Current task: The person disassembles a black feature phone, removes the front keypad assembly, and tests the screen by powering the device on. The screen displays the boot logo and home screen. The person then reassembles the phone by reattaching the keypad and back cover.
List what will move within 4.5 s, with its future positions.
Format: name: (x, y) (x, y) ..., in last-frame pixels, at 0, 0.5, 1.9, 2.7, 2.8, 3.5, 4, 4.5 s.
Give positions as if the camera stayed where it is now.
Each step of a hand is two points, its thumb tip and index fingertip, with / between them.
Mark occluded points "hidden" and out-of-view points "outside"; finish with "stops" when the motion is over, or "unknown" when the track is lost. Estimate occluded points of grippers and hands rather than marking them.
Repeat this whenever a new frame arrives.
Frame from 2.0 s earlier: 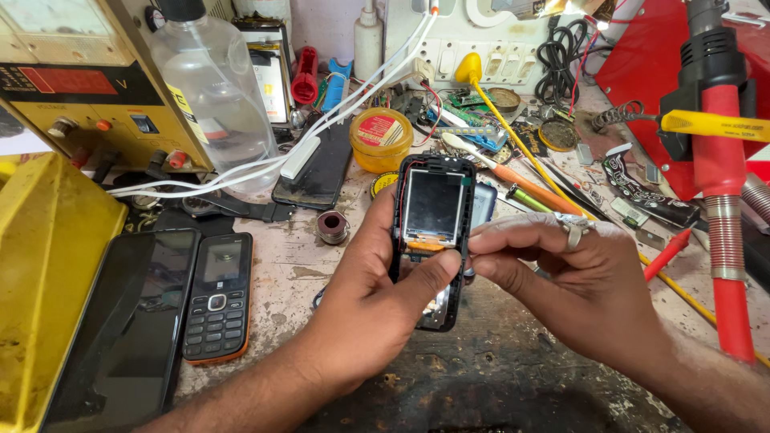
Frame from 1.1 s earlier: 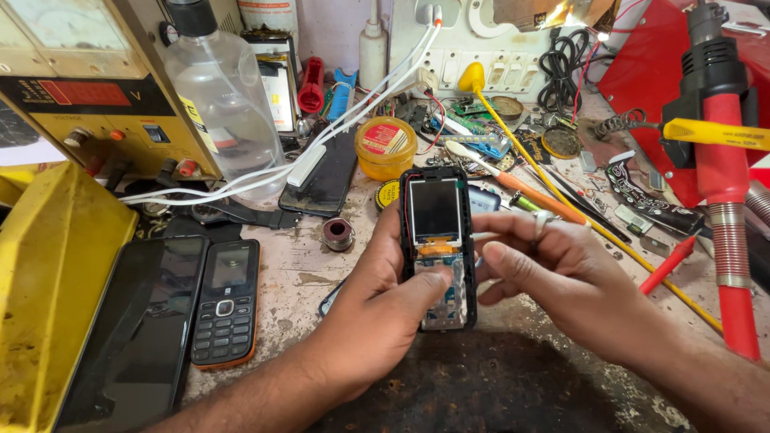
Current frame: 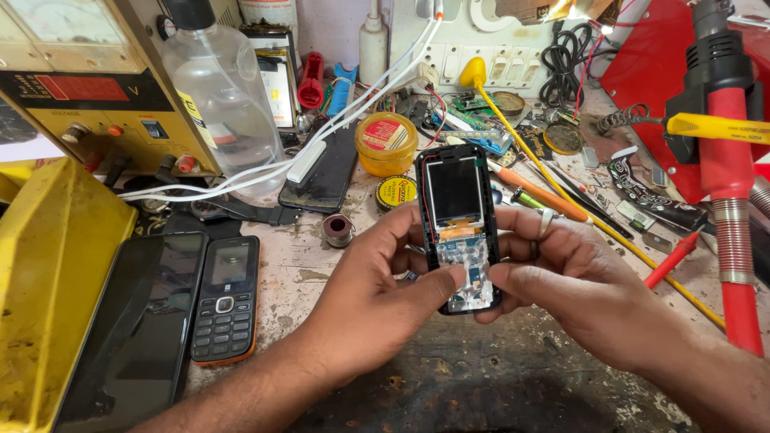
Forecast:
opened black feature phone: (458, 230) (465, 230) (467, 237) (469, 236) (469, 236) (455, 234) (474, 249) (475, 253)
left hand: (462, 281)/(462, 231) (466, 280)/(471, 223) (460, 288)/(471, 225) (456, 285)/(468, 227) (458, 284)/(470, 227) (455, 276)/(459, 219) (461, 301)/(450, 167) (460, 305)/(453, 178)
right hand: (503, 275)/(473, 230) (497, 271)/(473, 232) (486, 277)/(470, 251) (486, 275)/(472, 245) (489, 276)/(472, 246) (501, 241)/(481, 192) (528, 240)/(514, 183) (543, 229)/(515, 194)

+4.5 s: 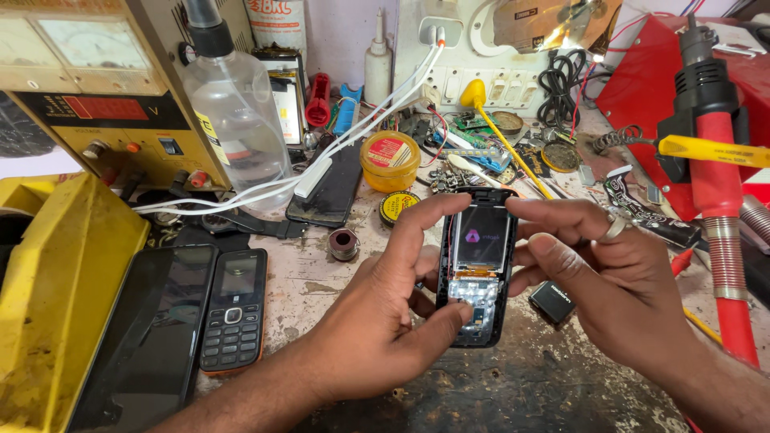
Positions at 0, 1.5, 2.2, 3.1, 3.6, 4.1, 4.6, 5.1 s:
opened black feature phone: (476, 267) (479, 287) (480, 287) (478, 278) (466, 285) (468, 287) (465, 294) (480, 260)
left hand: (462, 317)/(455, 196) (465, 277)/(485, 252) (463, 282)/(484, 257) (460, 275)/(482, 247) (441, 245)/(467, 241) (461, 296)/(476, 245) (461, 315)/(475, 237) (471, 282)/(477, 247)
right hand: (540, 245)/(514, 211) (502, 290)/(513, 230) (518, 270)/(515, 236) (517, 275)/(512, 232) (507, 268)/(493, 213) (506, 271)/(487, 214) (506, 274)/(481, 222) (533, 241)/(515, 193)

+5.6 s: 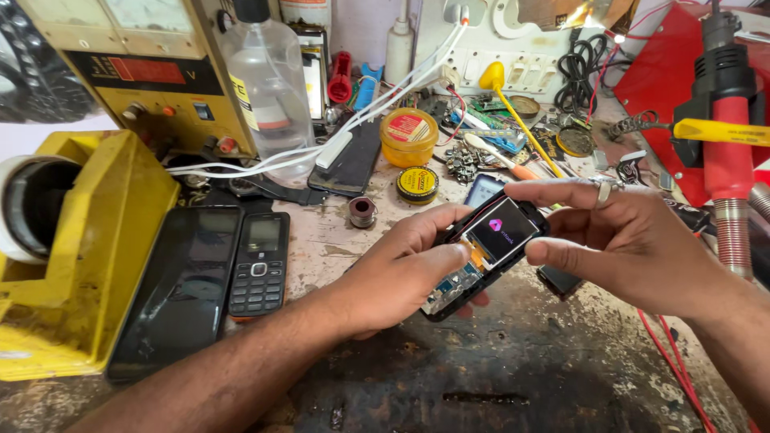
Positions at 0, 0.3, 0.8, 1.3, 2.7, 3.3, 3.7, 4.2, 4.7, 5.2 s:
opened black feature phone: (482, 254) (483, 255) (485, 255) (484, 257) (481, 261) (484, 262) (486, 266) (481, 276) (484, 287) (485, 291)
left hand: (463, 255)/(493, 230) (469, 268)/(503, 225) (467, 255)/(504, 223) (468, 257)/(506, 225) (464, 263)/(504, 228) (486, 254)/(507, 239) (490, 262)/(511, 236) (484, 294)/(494, 247) (496, 305)/(511, 257) (497, 313)/(492, 295)
right hand: (538, 256)/(521, 203) (541, 261)/(517, 210) (544, 261)/(523, 205) (545, 264)/(522, 212) (542, 267)/(519, 215) (543, 268)/(520, 218) (549, 270)/(521, 228) (540, 269)/(513, 211) (531, 253)/(505, 201) (536, 255)/(512, 212)

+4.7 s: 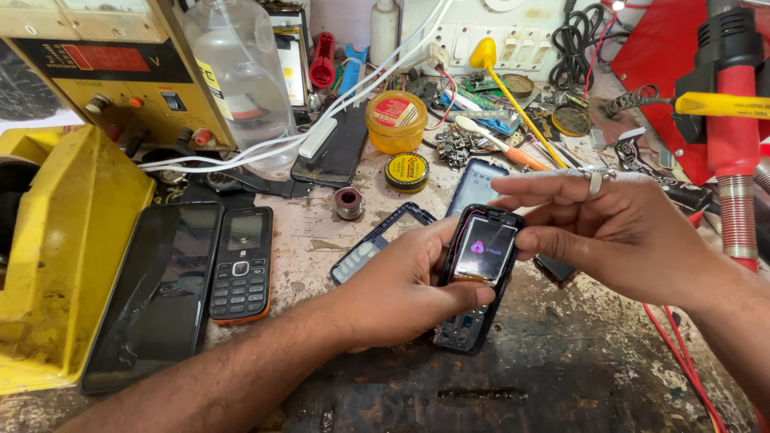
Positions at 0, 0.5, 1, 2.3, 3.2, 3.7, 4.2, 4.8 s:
left hand: (491, 298)/(506, 247) (492, 306)/(487, 287) (493, 309)/(483, 288) (488, 307)/(482, 289) (490, 310)/(487, 287) (488, 313)/(495, 281) (488, 321)/(509, 264) (471, 310)/(513, 267)
right hand: (526, 241)/(498, 187) (532, 243)/(506, 198) (530, 246)/(501, 204) (532, 246)/(506, 207) (528, 246)/(498, 209) (529, 246)/(497, 209) (532, 248)/(504, 208) (530, 247)/(503, 210)

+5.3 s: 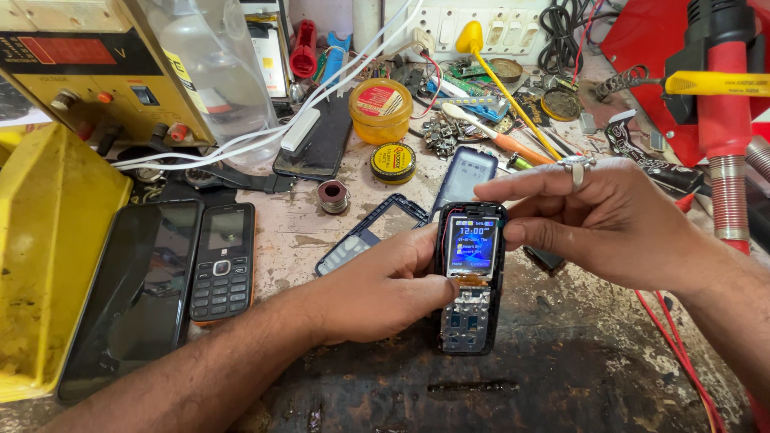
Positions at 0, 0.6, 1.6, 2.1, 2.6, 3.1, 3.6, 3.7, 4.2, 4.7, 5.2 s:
opened black feature phone: (469, 278) (469, 278) (463, 194) (467, 197) (472, 200) (480, 203) (474, 201) stops
left hand: (463, 288)/(504, 248) (464, 290)/(502, 249) (452, 224)/(466, 160) (448, 245)/(466, 170) (458, 251)/(472, 168) (461, 254)/(477, 170) (457, 249)/(478, 174) (453, 250)/(476, 175) (449, 242)/(467, 165) (447, 246)/(465, 167) (453, 247)/(477, 176)
right hand: (515, 236)/(483, 196) (516, 237)/(486, 197) (487, 250)/(457, 194) (489, 240)/(461, 202) (489, 240)/(464, 195) (489, 235)/(465, 199) (485, 247)/(467, 218) (486, 246)/(470, 218) (501, 240)/(464, 212) (493, 239)/(458, 212) (495, 241)/(467, 226)

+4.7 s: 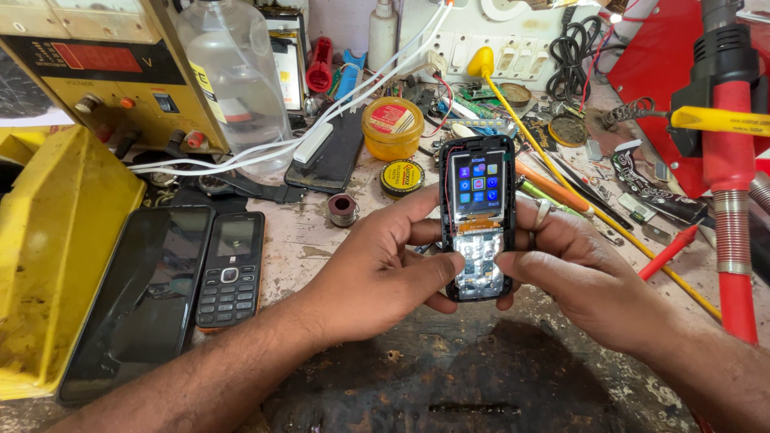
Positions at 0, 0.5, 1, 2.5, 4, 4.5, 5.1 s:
opened black feature phone: (478, 219) (480, 220) (475, 220) (460, 219) (475, 243) stops
left hand: (455, 265)/(476, 189) (461, 267)/(487, 198) (459, 261)/(489, 206) (446, 238)/(444, 143) (457, 261)/(467, 173) (457, 258)/(469, 173) (453, 246)/(413, 115)
right hand: (500, 261)/(466, 232) (502, 263)/(475, 246) (498, 261)/(465, 235) (488, 273)/(481, 179) (526, 230)/(519, 178) (526, 231)/(519, 182) (521, 231)/(517, 156)

